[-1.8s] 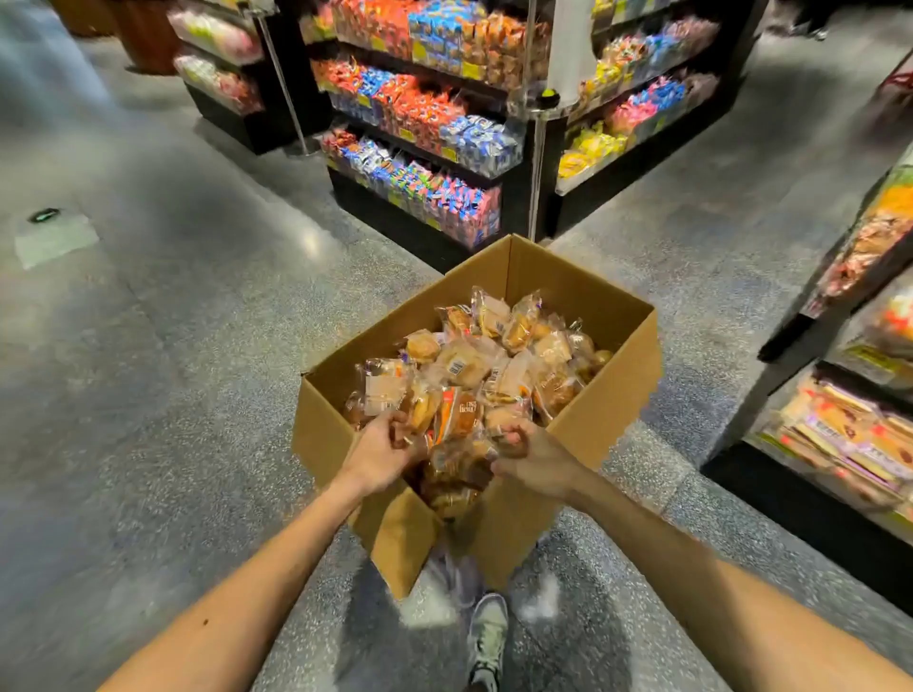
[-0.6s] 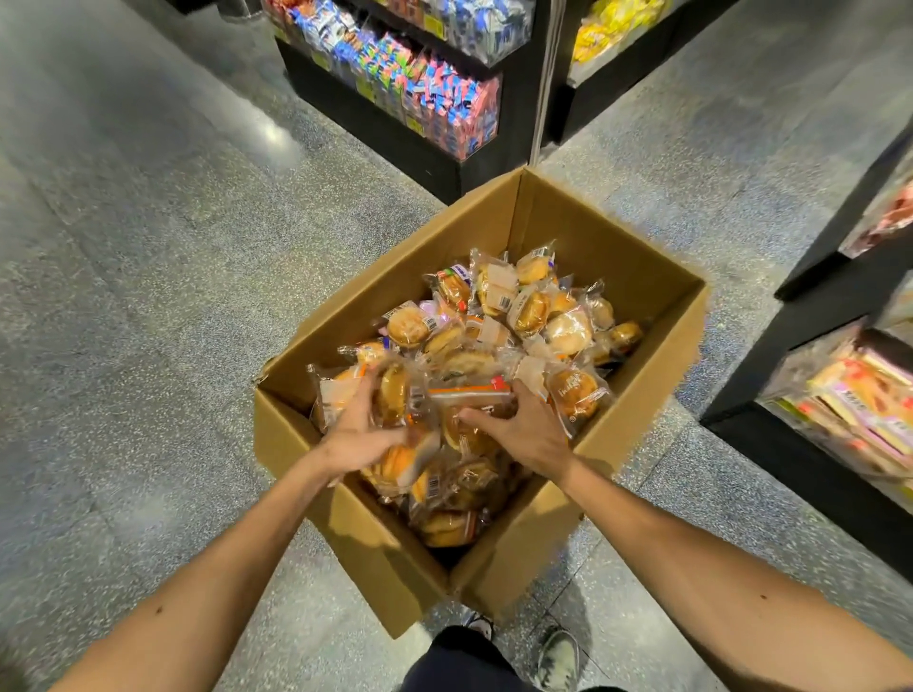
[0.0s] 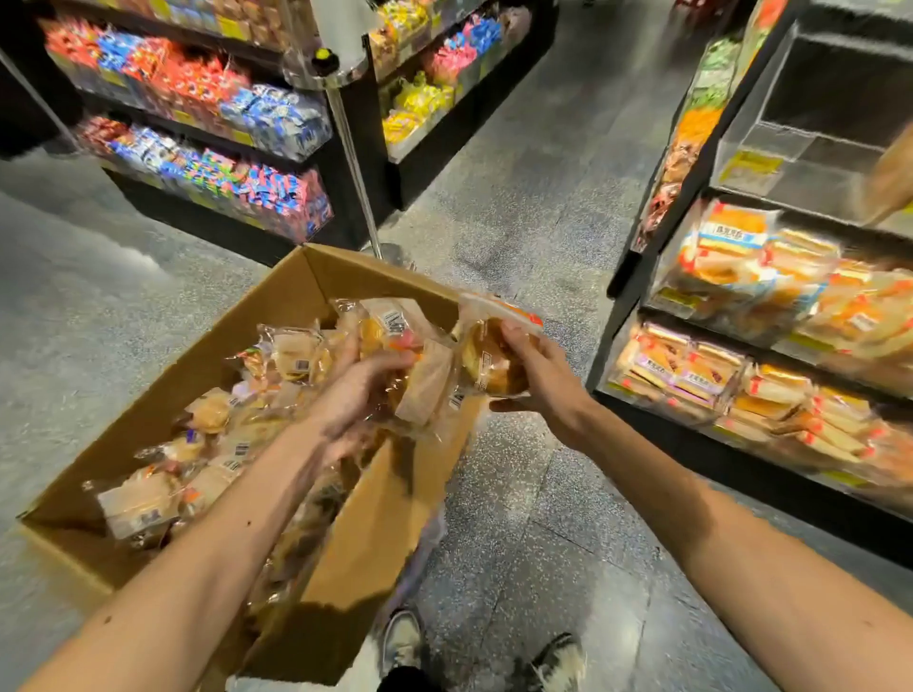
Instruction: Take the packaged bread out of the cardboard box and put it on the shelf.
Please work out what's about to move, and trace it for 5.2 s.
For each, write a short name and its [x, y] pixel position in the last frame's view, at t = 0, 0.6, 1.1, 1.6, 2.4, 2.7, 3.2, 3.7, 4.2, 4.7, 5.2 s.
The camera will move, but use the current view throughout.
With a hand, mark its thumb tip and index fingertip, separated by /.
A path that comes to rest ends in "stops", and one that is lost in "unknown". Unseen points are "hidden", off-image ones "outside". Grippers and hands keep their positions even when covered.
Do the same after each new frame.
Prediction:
round bun in clear wrapper with orange stripe: [495, 350] outside outside outside outside outside outside outside outside outside outside
round bun in clear wrapper with orange stripe: [424, 388] outside outside outside outside outside outside outside outside outside outside
round bun in clear wrapper with orange stripe: [385, 331] outside outside outside outside outside outside outside outside outside outside
left hand: [423, 363]/[395, 332] outside outside outside outside outside outside outside outside outside outside
right hand: [501, 325]/[495, 332] outside outside outside outside outside outside outside outside outside outside

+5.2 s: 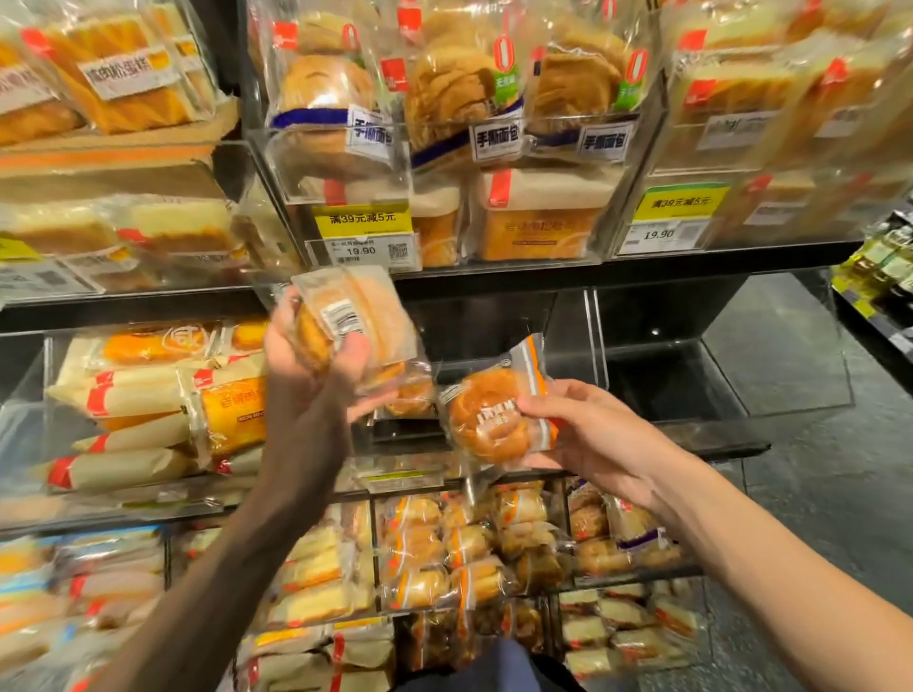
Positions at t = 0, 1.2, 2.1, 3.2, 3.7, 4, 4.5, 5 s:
round bun in clear wrapper with orange stripe: [495, 411] [462, 381] hidden [468, 384] [468, 384] [468, 384] hidden hidden
round bun in clear wrapper with orange stripe: [349, 322] [325, 375] [456, 380] [415, 435] [375, 463] hidden hidden hidden
left hand: [362, 340]/[315, 285] [324, 393]/[286, 339] [425, 374]/[401, 324] [393, 438]/[393, 419] [420, 398]/[414, 401] [164, 598]/[152, 602] unknown
right hand: [511, 409]/[513, 396] [474, 366]/[510, 372] [467, 378]/[466, 359] [440, 426]/[439, 434] [433, 393]/[434, 375] [247, 574]/[246, 532] unknown

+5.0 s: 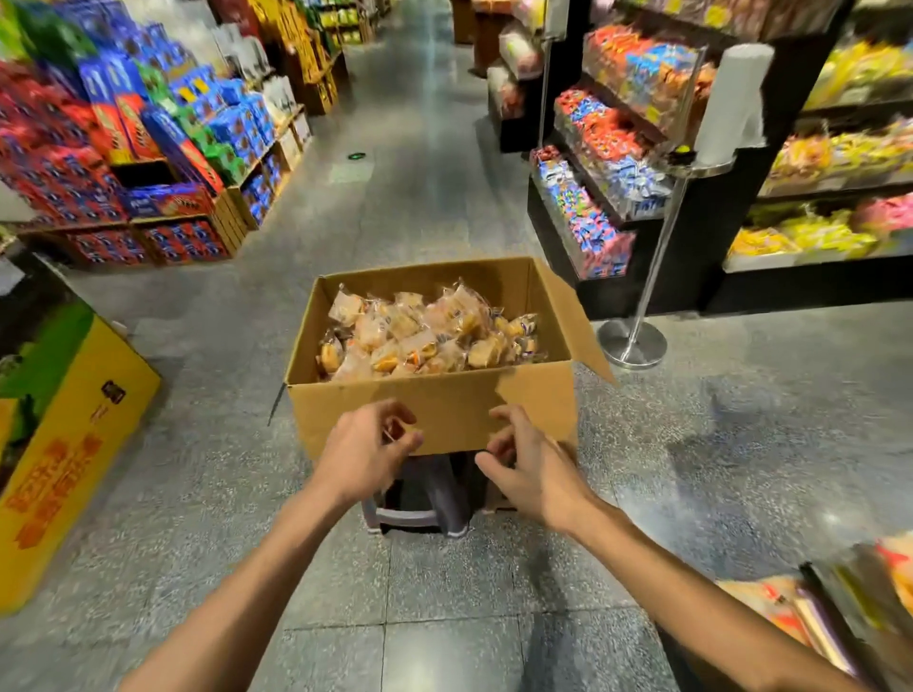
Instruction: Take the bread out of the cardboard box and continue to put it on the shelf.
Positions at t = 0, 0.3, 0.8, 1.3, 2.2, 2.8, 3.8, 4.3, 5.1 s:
round bun in clear wrapper with orange stripe: hidden hidden hidden [421, 344] [413, 320] [424, 303] [553, 312] outside hidden
round bun in clear wrapper with orange stripe: hidden hidden hidden hidden [462, 323] [461, 307] [608, 372] hidden hidden
left hand: [427, 432]/[417, 425] [427, 367]/[419, 358] [427, 343]/[409, 326] [428, 356]/[411, 332] [421, 306]/[407, 331] [418, 293]/[424, 302] [560, 288]/[581, 297] outside unknown
right hand: [475, 452]/[485, 411] [471, 371]/[478, 365] [452, 341]/[469, 341] [442, 346]/[481, 342] [457, 328]/[453, 316] [464, 300]/[469, 298] [600, 372]/[610, 382] unknown

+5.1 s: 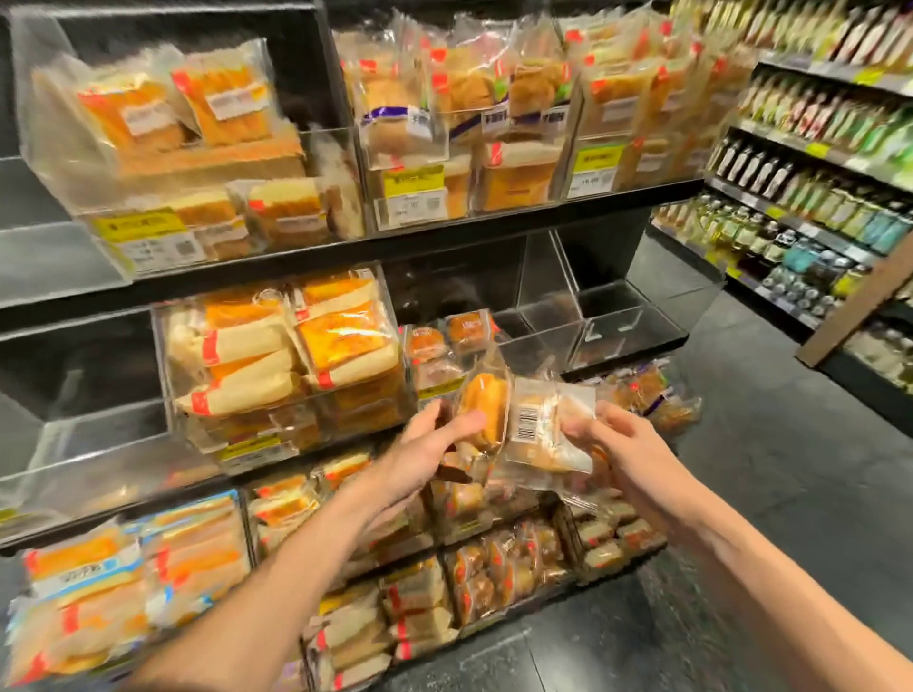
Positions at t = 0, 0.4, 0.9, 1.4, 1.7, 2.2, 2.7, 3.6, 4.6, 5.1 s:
round bun in clear wrapper with orange stripe: [482, 407] [508, 313] [494, 293] [486, 322] [489, 348] [487, 361] [485, 365] [480, 372] stops
round bun in clear wrapper with orange stripe: hidden hidden hidden hidden hidden hidden [507, 287] [467, 311] [506, 318] [507, 317]
round bun in clear wrapper with orange stripe: [549, 425] [569, 310] [558, 275] [575, 271] [572, 267] [573, 273] [554, 262] [596, 254] [612, 259] [580, 247]
left hand: [493, 418]/[482, 408] [536, 323]/[501, 309] [522, 310]/[488, 260] [506, 335]/[484, 295] [493, 355]/[488, 331] [489, 360]/[483, 346] [489, 259]/[511, 280] [462, 293]/[462, 303] [501, 307]/[496, 328] [501, 301]/[493, 312]
right hand: [564, 424]/[555, 419] [576, 308]/[565, 299] [559, 268]/[555, 270] [582, 262]/[576, 269] [580, 260]/[569, 264] [585, 261]/[568, 269] [562, 248]/[542, 262] [604, 237]/[587, 246] [618, 241]/[600, 254] [580, 254]/[577, 235]

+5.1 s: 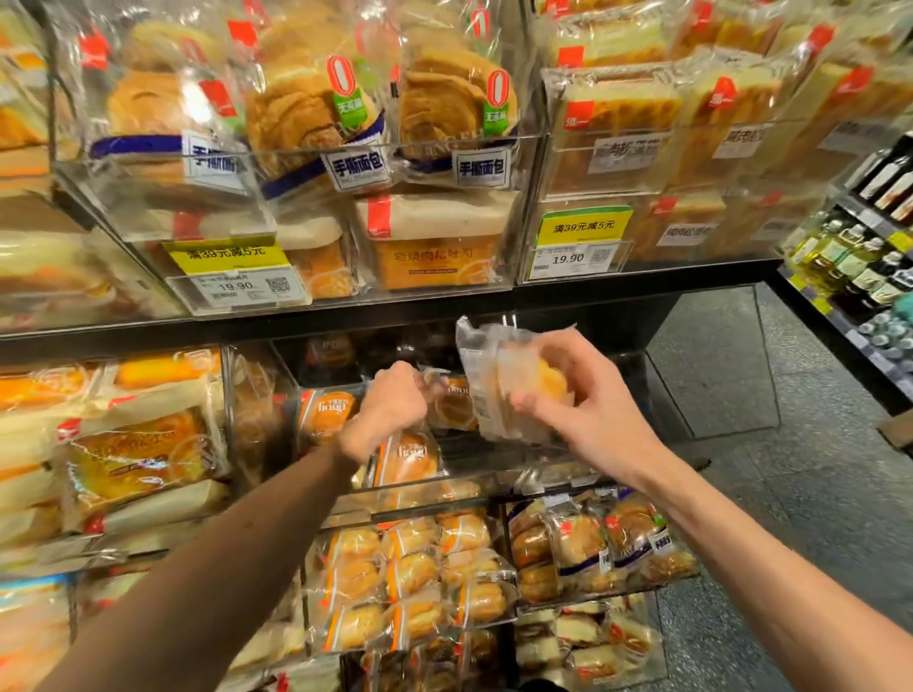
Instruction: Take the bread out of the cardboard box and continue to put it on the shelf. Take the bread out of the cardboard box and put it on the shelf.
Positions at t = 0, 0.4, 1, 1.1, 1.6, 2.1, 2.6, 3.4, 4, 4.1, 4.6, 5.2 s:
round bun in clear wrapper with orange stripe: [516, 381] [444, 426] [443, 406] [448, 411] [454, 440] [446, 441] hidden hidden hidden hidden hidden hidden
left hand: [437, 386]/[426, 396] [416, 419]/[433, 429] [432, 419]/[416, 403] [441, 428]/[425, 416] [433, 443]/[426, 429] [427, 450]/[413, 437] [155, 615]/[128, 639] unknown
right hand: [511, 397]/[517, 356] [456, 473]/[428, 400] [428, 440]/[450, 378] [443, 444]/[456, 385] [453, 458]/[463, 428] [444, 448]/[460, 432] [243, 579]/[247, 510] unknown

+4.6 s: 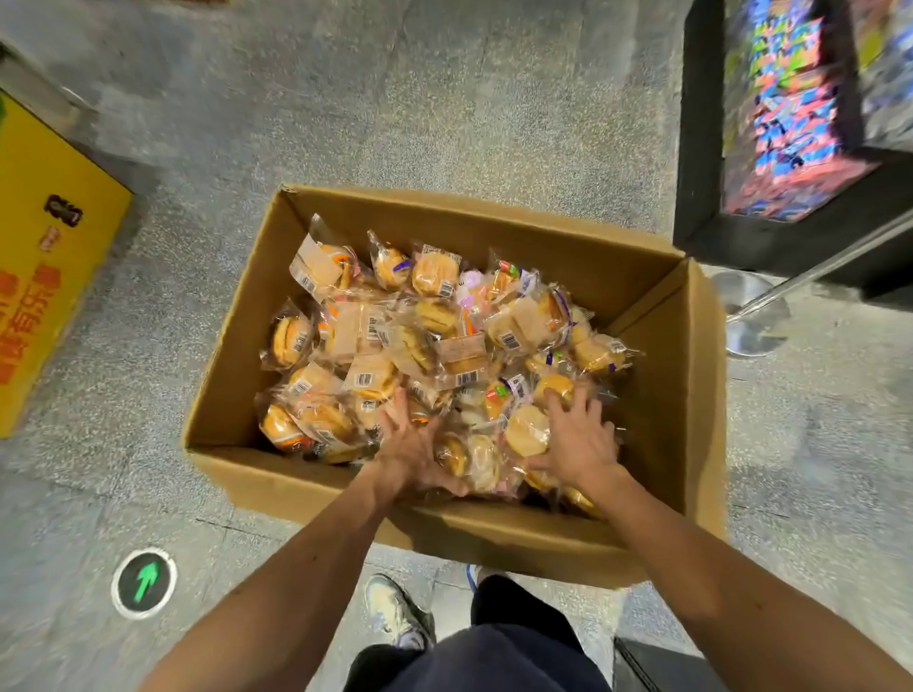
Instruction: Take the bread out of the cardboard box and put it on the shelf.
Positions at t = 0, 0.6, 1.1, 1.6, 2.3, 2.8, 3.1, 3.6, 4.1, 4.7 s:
pair of golden buns in clear wrappers: [439, 442] [432, 439] [451, 428] [463, 502] hidden hidden hidden hidden hidden hidden
wrapped bread with purple stripe: [528, 429] [536, 427] [551, 431] [596, 681] hidden hidden hidden hidden hidden hidden
left hand: [464, 488]/[442, 406] [462, 467]/[429, 432] [464, 483]/[421, 462] [444, 586]/[450, 520] unknown
right hand: [519, 465]/[546, 397] [535, 456]/[544, 396] [529, 467]/[574, 422] outside/[588, 688] unknown

